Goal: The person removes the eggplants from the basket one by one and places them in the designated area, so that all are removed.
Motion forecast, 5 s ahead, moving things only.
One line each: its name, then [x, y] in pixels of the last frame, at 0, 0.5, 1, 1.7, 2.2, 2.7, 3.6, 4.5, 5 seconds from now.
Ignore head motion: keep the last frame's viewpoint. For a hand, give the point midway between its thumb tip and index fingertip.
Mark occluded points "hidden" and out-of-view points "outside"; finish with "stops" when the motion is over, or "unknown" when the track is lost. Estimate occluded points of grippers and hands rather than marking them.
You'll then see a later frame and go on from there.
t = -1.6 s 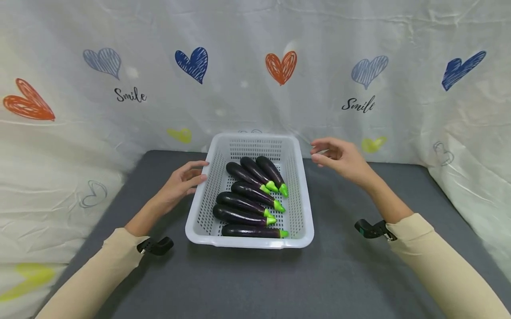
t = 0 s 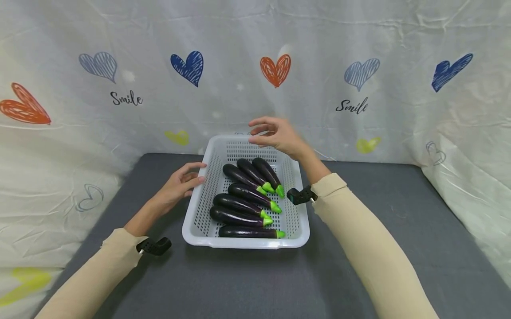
purple eggplant with green stem: [267, 175] [267, 175] [267, 175] [267, 176] [267, 175] [265, 172] [259, 162] [270, 148] [283, 149]
right hand: [249, 134] [250, 143] [251, 149] [252, 157] [254, 160] [254, 157] [250, 141] [267, 123] [282, 123]

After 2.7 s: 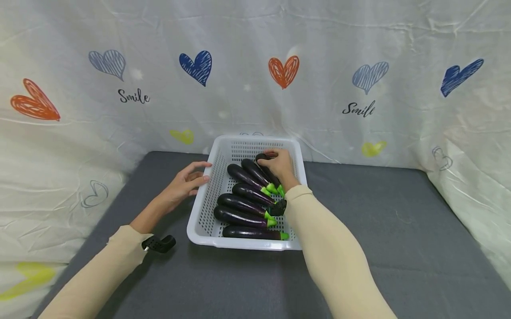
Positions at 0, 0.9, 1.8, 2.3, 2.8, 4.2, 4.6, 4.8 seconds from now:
purple eggplant with green stem: [270, 173] [265, 163] [277, 149] [290, 151] [297, 153] [342, 160] [344, 171] [341, 176]
right hand: [259, 157] [256, 141] [274, 124] [288, 124] [295, 128] [346, 140] [347, 152] [344, 157]

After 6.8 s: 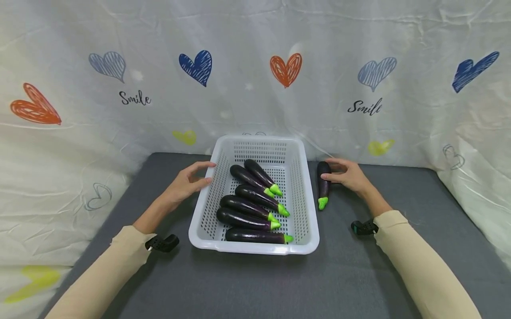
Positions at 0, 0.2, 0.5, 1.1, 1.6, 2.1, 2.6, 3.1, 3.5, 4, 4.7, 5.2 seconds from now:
left hand: [211, 173] [212, 174] [212, 174] [210, 173] [203, 173] [200, 173] stops
right hand: [323, 168] [324, 169] [326, 169] [338, 169] [340, 172] [332, 173] [315, 166] [295, 152] [275, 143] [261, 137] [244, 138] [240, 146]

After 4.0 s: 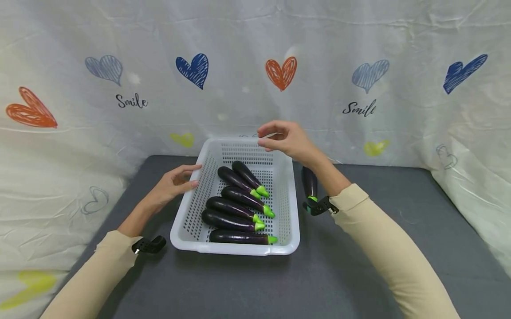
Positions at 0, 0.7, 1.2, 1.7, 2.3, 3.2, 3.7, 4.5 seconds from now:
purple eggplant with green stem: [249, 177] [249, 177] [249, 177] [249, 177] [245, 182] [244, 179] [240, 173] [234, 158]
right hand: [258, 138] [240, 140] [237, 147] [236, 153] [231, 160] [235, 166] [234, 157] [232, 136]

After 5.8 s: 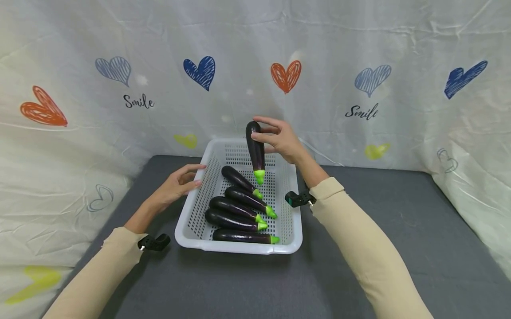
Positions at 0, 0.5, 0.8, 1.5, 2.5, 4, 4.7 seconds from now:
purple eggplant with green stem: [256, 151] [267, 152] [273, 151] [298, 155] [337, 169] [338, 190] [332, 187]
right hand: [252, 127] [265, 129] [273, 131] [299, 134] [341, 149] [339, 174] [333, 171]

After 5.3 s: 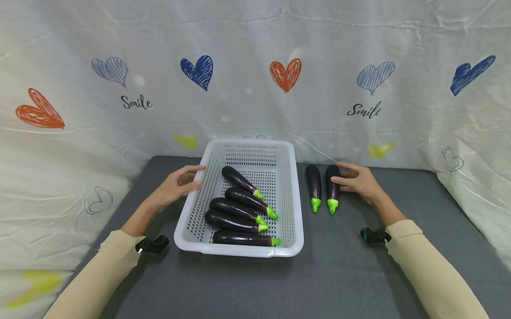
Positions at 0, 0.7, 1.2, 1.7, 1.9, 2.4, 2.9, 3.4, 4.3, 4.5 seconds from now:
right hand: [335, 172] [332, 172] [341, 166] [331, 156] [323, 153] [303, 144] [283, 140] [257, 134] [233, 143] [229, 148]

